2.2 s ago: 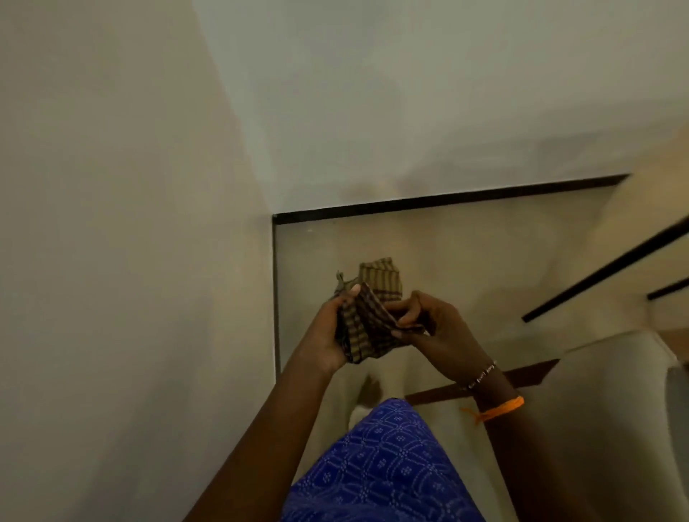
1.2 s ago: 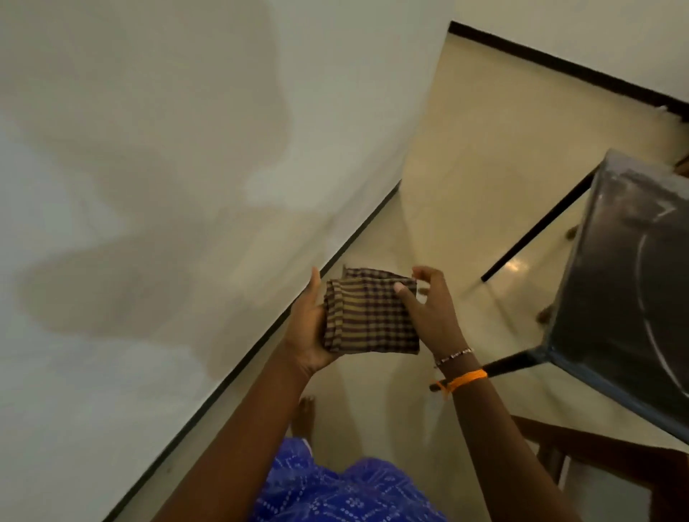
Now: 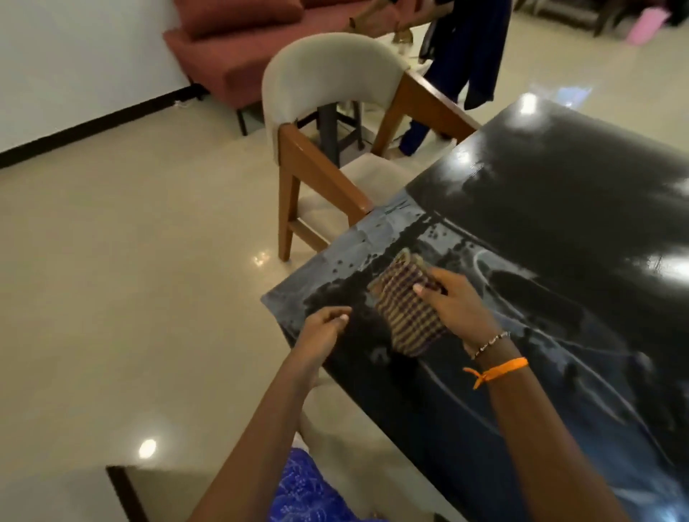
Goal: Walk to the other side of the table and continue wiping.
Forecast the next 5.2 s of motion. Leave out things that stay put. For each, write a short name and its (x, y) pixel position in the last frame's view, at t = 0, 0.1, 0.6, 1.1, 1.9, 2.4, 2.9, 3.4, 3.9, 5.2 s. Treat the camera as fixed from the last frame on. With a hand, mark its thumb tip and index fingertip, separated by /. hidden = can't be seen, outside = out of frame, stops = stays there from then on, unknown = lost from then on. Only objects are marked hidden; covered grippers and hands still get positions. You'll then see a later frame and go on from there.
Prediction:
brown checked cloth: (407, 303) (403, 255) (356, 235) (416, 209) (378, 242) (438, 183) (546, 231) (431, 208) (526, 278) (452, 294)
left hand: (344, 314)/(355, 306) (323, 277)/(334, 272) (316, 234)/(326, 231) (341, 231)/(353, 227) (338, 231)/(355, 226) (362, 212)/(374, 203) (393, 219)/(405, 211) (371, 219)/(378, 215) (371, 240)/(379, 239) (356, 269)/(366, 271)
right hand: (415, 286)/(406, 284) (410, 245)/(408, 241) (333, 230)/(349, 211) (385, 198)/(401, 185) (349, 232)/(368, 219) (413, 173)/(429, 164) (522, 225)/(554, 221) (407, 201)/(428, 188) (504, 272)/(533, 260) (428, 282)/(452, 265)

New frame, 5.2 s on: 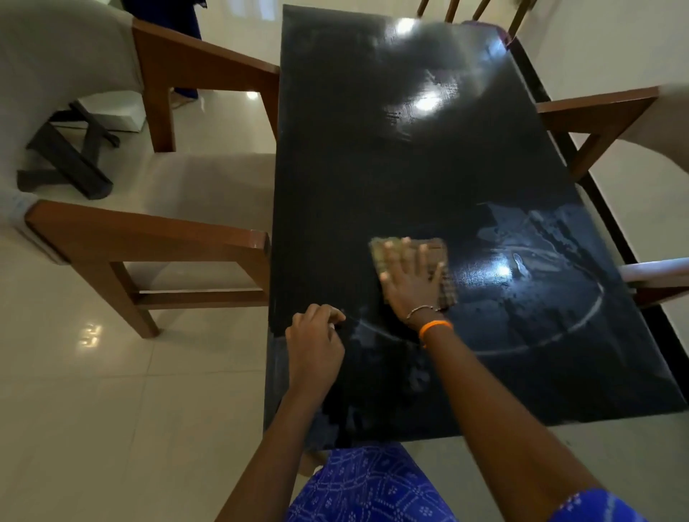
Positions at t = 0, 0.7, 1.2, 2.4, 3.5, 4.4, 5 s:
brown checked cloth: (413, 270) (569, 261) (479, 239) (598, 262) (586, 228) (631, 325) (425, 301)
left hand: (330, 326)/(342, 319) (462, 292)/(471, 290) (435, 275)/(444, 269) (553, 254)/(556, 250) (549, 259)/(557, 256) (545, 315)/(554, 313) (399, 364)/(406, 353)
right hand: (385, 274)/(391, 243) (553, 268)/(561, 244) (454, 247)/(463, 216) (573, 262)/(584, 243) (572, 221)/(597, 214) (604, 318)/(625, 299) (397, 315)/(410, 275)

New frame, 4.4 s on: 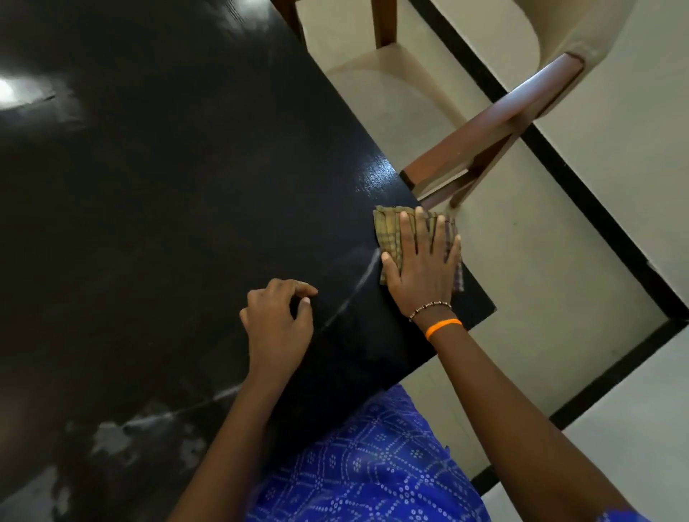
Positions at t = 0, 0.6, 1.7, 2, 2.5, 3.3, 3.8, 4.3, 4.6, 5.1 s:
brown checked cloth: (418, 245) (172, 351) outside outside outside outside outside outside (267, 376) (184, 472)
left hand: (303, 300)/(314, 291) (134, 470)/(140, 451) outside outside outside outside outside outside outside outside
right hand: (387, 253)/(408, 215) (144, 387)/(137, 333) outside outside outside outside outside/(104, 520) outside (257, 391)/(250, 352) (158, 512)/(148, 459)

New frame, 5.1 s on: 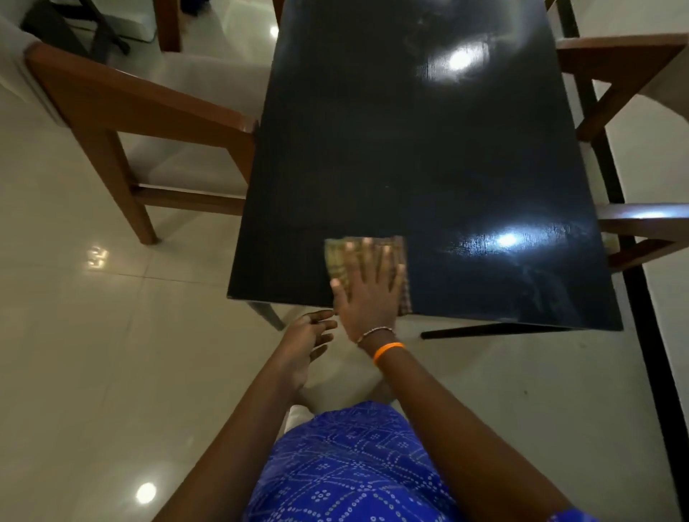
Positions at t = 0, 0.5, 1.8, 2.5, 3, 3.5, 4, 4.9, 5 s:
brown checked cloth: (367, 271) (511, 286) (593, 235) (591, 330) (438, 324) (267, 332) (240, 285) (330, 288) (369, 291)
left hand: (323, 323)/(335, 312) (428, 323)/(438, 320) (550, 320)/(554, 317) (502, 344)/(513, 344) (320, 337)/(329, 332) (195, 349)/(214, 339) (182, 346)/(198, 340) (232, 324)/(245, 321) (242, 318)/(256, 314)
right hand: (336, 283)/(349, 248) (494, 304)/(497, 272) (583, 230)/(609, 216) (585, 324)/(609, 333) (430, 310)/(438, 320) (263, 310)/(263, 325) (251, 310)/(211, 268) (333, 311)/(312, 274) (373, 318)/(354, 275)

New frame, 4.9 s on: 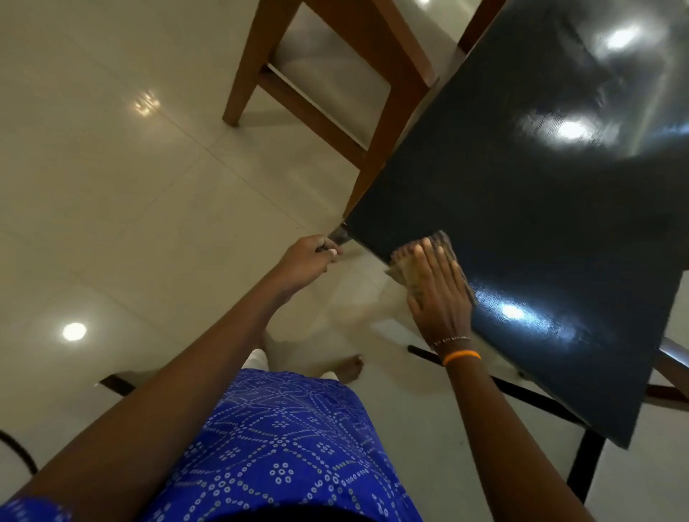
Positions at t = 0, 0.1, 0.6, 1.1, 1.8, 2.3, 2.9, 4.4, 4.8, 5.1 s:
brown checked cloth: (428, 269) (457, 292) (406, 246) (535, 355) (626, 442) (619, 426) (658, 350) (489, 356) (389, 288) (284, 217)
left hand: (332, 248)/(343, 252) (344, 248)/(354, 252) (353, 277)/(367, 279) (469, 346)/(474, 347) (557, 423)/(555, 424) (602, 434)/(605, 439) (640, 377)/(645, 385) (442, 332)/(457, 345) (313, 278)/(324, 280) (228, 232)/(243, 235)
right hand: (416, 290)/(421, 248) (442, 316)/(454, 271) (382, 263)/(394, 224) (513, 365)/(521, 337) (632, 460)/(641, 437) (619, 427)/(642, 426) (657, 354)/(660, 357) (516, 352)/(497, 364) unknown

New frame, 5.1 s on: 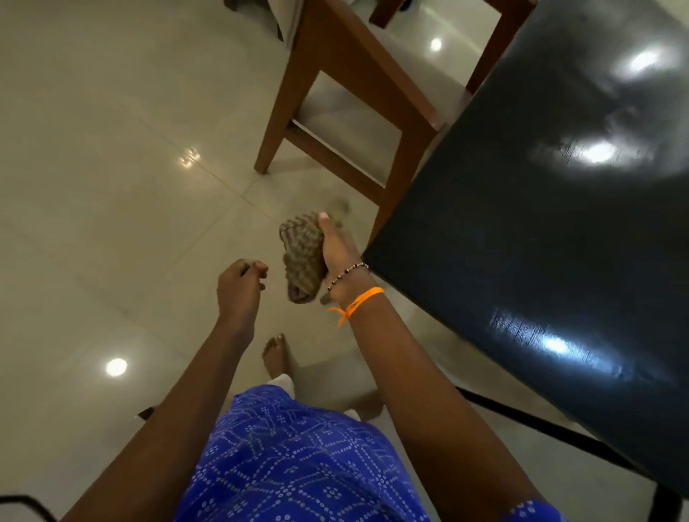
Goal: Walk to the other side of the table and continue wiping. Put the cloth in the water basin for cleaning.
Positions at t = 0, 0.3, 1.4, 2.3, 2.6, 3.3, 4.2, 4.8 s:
brown checked cloth: (306, 254) (368, 226) (449, 134) (384, 251) (439, 291) outside outside outside
left hand: (257, 269)/(270, 271) (303, 264)/(312, 266) (380, 184)/(388, 185) (346, 255)/(351, 263) (386, 301)/(391, 314) (666, 504)/(658, 511) outside outside
right hand: (320, 214)/(303, 226) (338, 235)/(335, 212) (435, 127)/(435, 138) (365, 278)/(358, 243) (431, 323)/(422, 283) outside outside outside

